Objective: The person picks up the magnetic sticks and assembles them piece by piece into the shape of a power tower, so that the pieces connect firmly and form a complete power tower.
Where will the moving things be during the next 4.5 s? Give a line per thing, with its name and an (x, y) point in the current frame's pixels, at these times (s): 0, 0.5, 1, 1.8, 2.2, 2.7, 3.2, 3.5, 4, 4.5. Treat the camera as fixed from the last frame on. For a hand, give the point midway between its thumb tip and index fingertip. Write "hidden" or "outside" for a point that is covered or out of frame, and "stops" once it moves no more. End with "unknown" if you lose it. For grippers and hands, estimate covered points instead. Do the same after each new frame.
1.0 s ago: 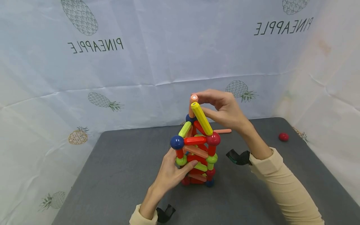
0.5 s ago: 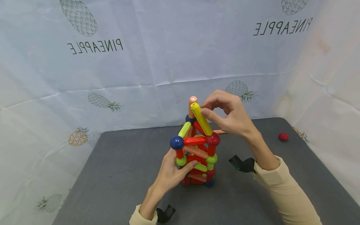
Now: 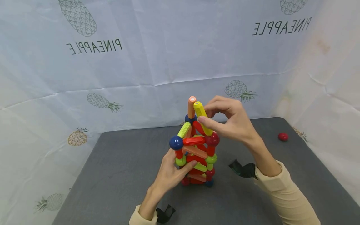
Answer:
colorful magnetic stick tower: (197, 153) (197, 153) (197, 153) (196, 153) (203, 155) (205, 155) (199, 152) (200, 153) (202, 155) (202, 155)
yellow magnetic stick: (203, 118) (203, 118) (203, 118) (203, 117) (211, 118) (212, 118) (206, 108) (205, 108) (206, 110) (203, 105)
peach magnetic stick: (220, 131) (220, 131) (220, 131) (222, 137) (225, 118) (228, 113) (236, 104) (235, 101) (218, 119) (214, 123)
left hand: (194, 153) (194, 153) (194, 153) (194, 153) (195, 162) (193, 158) (198, 156) (202, 158) (203, 160) (204, 161)
right hand: (202, 119) (212, 109) (222, 130) (221, 138) (227, 121) (229, 114) (236, 104) (235, 102) (218, 122) (212, 125)

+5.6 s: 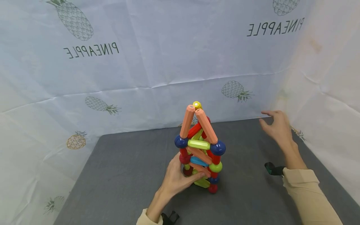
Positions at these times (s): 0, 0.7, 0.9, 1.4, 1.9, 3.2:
red magnetic ball: hidden (281, 135) (281, 137) (244, 101) (208, 102) hidden
left hand: (201, 162) (181, 164) (169, 144) (189, 124) (191, 125) unknown
right hand: (263, 116) (283, 136) (281, 135) (245, 102) (207, 105) unknown

